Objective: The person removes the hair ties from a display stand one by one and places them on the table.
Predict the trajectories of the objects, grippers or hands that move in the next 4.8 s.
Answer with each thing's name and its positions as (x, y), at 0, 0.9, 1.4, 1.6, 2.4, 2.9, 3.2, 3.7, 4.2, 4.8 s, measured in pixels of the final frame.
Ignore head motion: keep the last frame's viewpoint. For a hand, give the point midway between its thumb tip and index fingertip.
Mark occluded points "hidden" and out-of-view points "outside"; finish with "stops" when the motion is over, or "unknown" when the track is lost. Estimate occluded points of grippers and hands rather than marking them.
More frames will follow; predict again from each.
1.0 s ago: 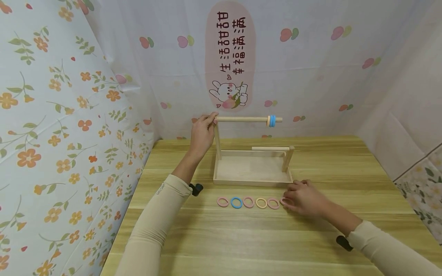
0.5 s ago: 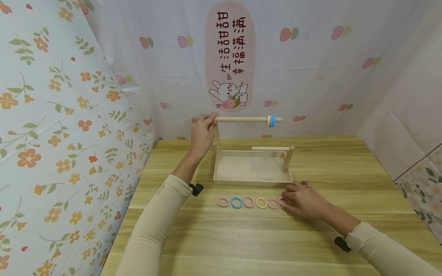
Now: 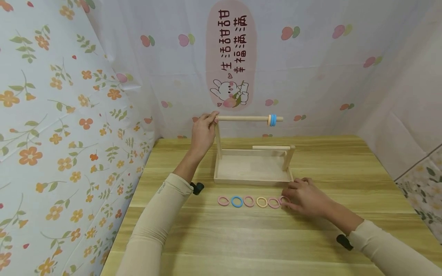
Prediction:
blue hair tie: (275, 120) (275, 120) (275, 120) (275, 120) (275, 119) (278, 118) (282, 118) (291, 123) (299, 142) (303, 167)
right hand: (286, 202) (300, 163) (298, 138) (293, 132) (278, 120) (279, 118) (283, 118) (292, 123) (300, 143) (303, 170)

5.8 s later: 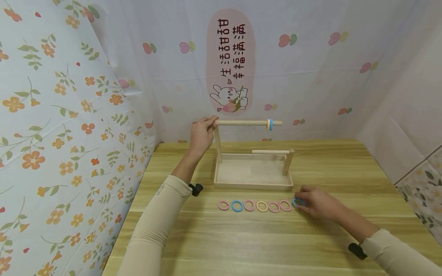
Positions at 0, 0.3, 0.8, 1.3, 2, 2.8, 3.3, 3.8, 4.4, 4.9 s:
right hand: (298, 205) (296, 207) (295, 207) (301, 195) (302, 158) (291, 135) (282, 128) (275, 125) (275, 125) (280, 123)

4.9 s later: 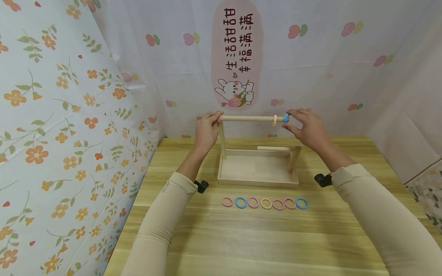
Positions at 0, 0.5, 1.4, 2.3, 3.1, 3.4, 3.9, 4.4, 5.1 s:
blue hair tie: (286, 118) (292, 121) (305, 143) (317, 180) (318, 200) (318, 202) stops
right hand: (287, 119) (294, 123) (306, 145) (319, 183) (318, 201) (316, 204) (314, 205) (314, 196) (313, 155)

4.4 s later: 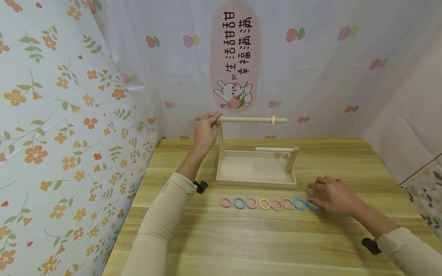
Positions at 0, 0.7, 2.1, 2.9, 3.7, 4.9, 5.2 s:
pale yellow hair tie: (273, 121) (273, 121) (273, 121) (276, 121) (290, 123) (310, 156) (314, 163)
right hand: (311, 196) (310, 156) (278, 122) (277, 120) (290, 124) (310, 158) (314, 165)

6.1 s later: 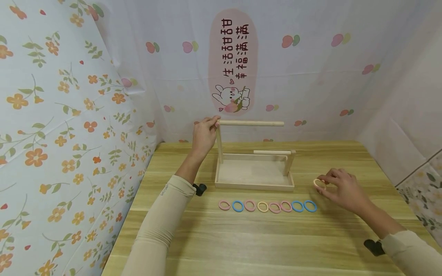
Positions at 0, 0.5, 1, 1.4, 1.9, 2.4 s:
pale yellow hair tie: (320, 184) (323, 195) (323, 204) stops
right hand: (320, 187) (324, 196) (323, 206) (321, 206) (320, 206) (318, 199)

